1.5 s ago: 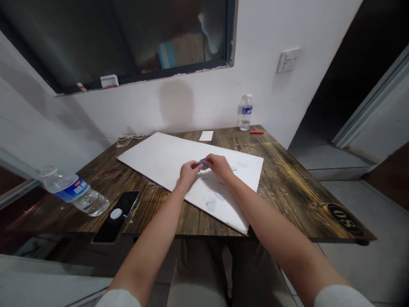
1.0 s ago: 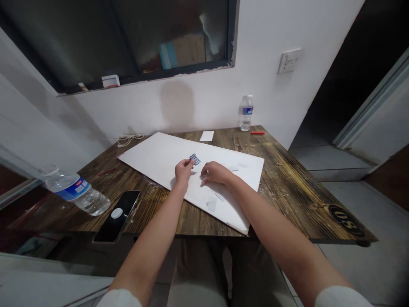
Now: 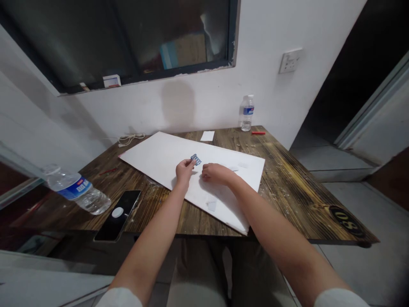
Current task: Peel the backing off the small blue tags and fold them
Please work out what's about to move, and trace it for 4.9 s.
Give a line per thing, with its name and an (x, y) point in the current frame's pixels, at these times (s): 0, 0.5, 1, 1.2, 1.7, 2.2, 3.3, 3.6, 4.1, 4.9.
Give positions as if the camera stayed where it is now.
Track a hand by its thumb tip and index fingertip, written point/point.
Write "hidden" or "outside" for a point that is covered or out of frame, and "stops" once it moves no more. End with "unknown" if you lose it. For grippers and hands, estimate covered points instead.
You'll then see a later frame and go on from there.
stack of small blue tags: (196, 159) (196, 160) (196, 159) (196, 159) (196, 159) (198, 160) (199, 158) (202, 160) (205, 163) (199, 160)
small blue tag with white backing: hidden hidden hidden hidden (206, 170) (203, 156) hidden hidden hidden hidden
left hand: (196, 160)/(194, 161) (197, 160)/(194, 161) (197, 160)/(195, 161) (197, 160)/(194, 161) (196, 159)/(194, 161) (199, 161)/(196, 165) (200, 160)/(198, 161) (203, 162)/(202, 163) (206, 164)/(204, 166) (199, 159)/(197, 161)
right hand: (205, 178)/(205, 180) (205, 178)/(203, 177) (207, 175)/(200, 173) (207, 175)/(200, 173) (207, 173)/(201, 171) (205, 160)/(202, 160) (203, 160)/(200, 161) (204, 162)/(208, 158) (205, 167)/(209, 163) (223, 148)/(224, 151)

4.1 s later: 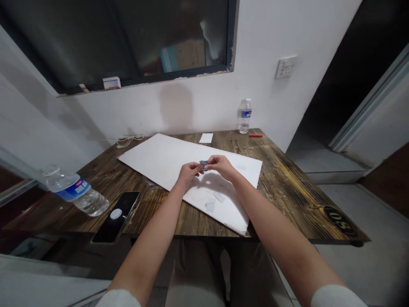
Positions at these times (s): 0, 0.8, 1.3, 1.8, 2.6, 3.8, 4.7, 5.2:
left hand: (205, 166)/(203, 168) (198, 161)/(196, 163) (199, 162)/(197, 163) (200, 163)/(198, 165) (208, 167)/(206, 169) stops
right hand: (204, 169)/(208, 165) (221, 151)/(223, 153) (224, 173)/(219, 170) (221, 163)/(222, 166) (216, 167)/(217, 170) (223, 169)/(220, 170) (217, 181)/(220, 176) (223, 182)/(222, 183)

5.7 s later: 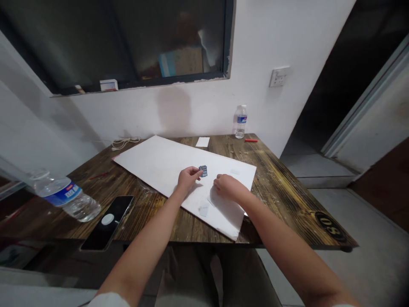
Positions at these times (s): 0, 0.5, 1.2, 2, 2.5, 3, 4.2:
small blue tag with white backing: hidden hidden hidden hidden hidden (211, 194) (213, 169)
left hand: (204, 172)/(201, 173) (205, 172)/(201, 173) (205, 172)/(201, 174) (210, 178)/(206, 179) (203, 170)/(201, 172) stops
right hand: (219, 187)/(218, 188) (219, 186)/(216, 186) (217, 185)/(218, 186) (210, 176)/(215, 178) (214, 205)/(207, 193) (212, 202)/(207, 194) (211, 171)/(211, 176)

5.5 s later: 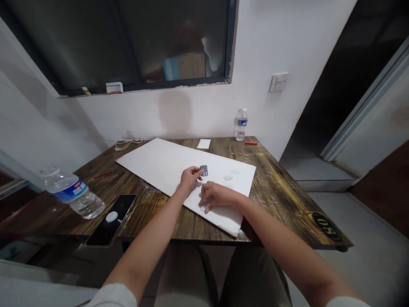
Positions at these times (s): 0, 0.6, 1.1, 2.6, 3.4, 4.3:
right hand: (206, 214)/(200, 206) (206, 182)/(206, 184) (212, 175)/(209, 177) (213, 176)/(213, 178) (214, 175)/(213, 176) (216, 174)/(211, 171)

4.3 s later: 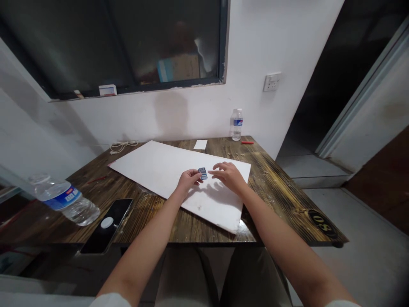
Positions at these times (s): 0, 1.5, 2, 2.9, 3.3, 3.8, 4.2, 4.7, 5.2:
small blue tag with white backing: hidden hidden hidden hidden (227, 172) (218, 174) (209, 175) hidden hidden
right hand: (213, 175)/(208, 173) (210, 173)/(214, 176) (207, 176)/(214, 179) (229, 174)/(225, 171) (229, 176)/(224, 169) (216, 175)/(216, 175) (209, 178)/(207, 178) (207, 181)/(204, 179) (211, 177)/(209, 174)

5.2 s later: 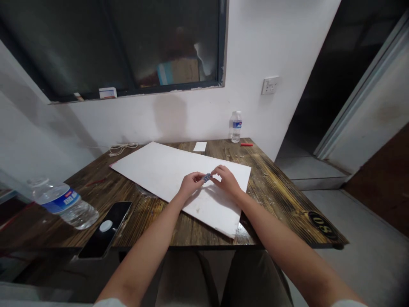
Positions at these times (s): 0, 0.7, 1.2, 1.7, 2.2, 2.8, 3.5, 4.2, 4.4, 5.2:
right hand: (211, 179)/(209, 176) (212, 186)/(212, 183) (212, 187)/(211, 184) (211, 186)/(211, 183) (212, 188)/(211, 182) (210, 178)/(213, 179) (209, 176)/(211, 171) (210, 178)/(211, 179) (209, 178)/(212, 177) (215, 173)/(215, 170)

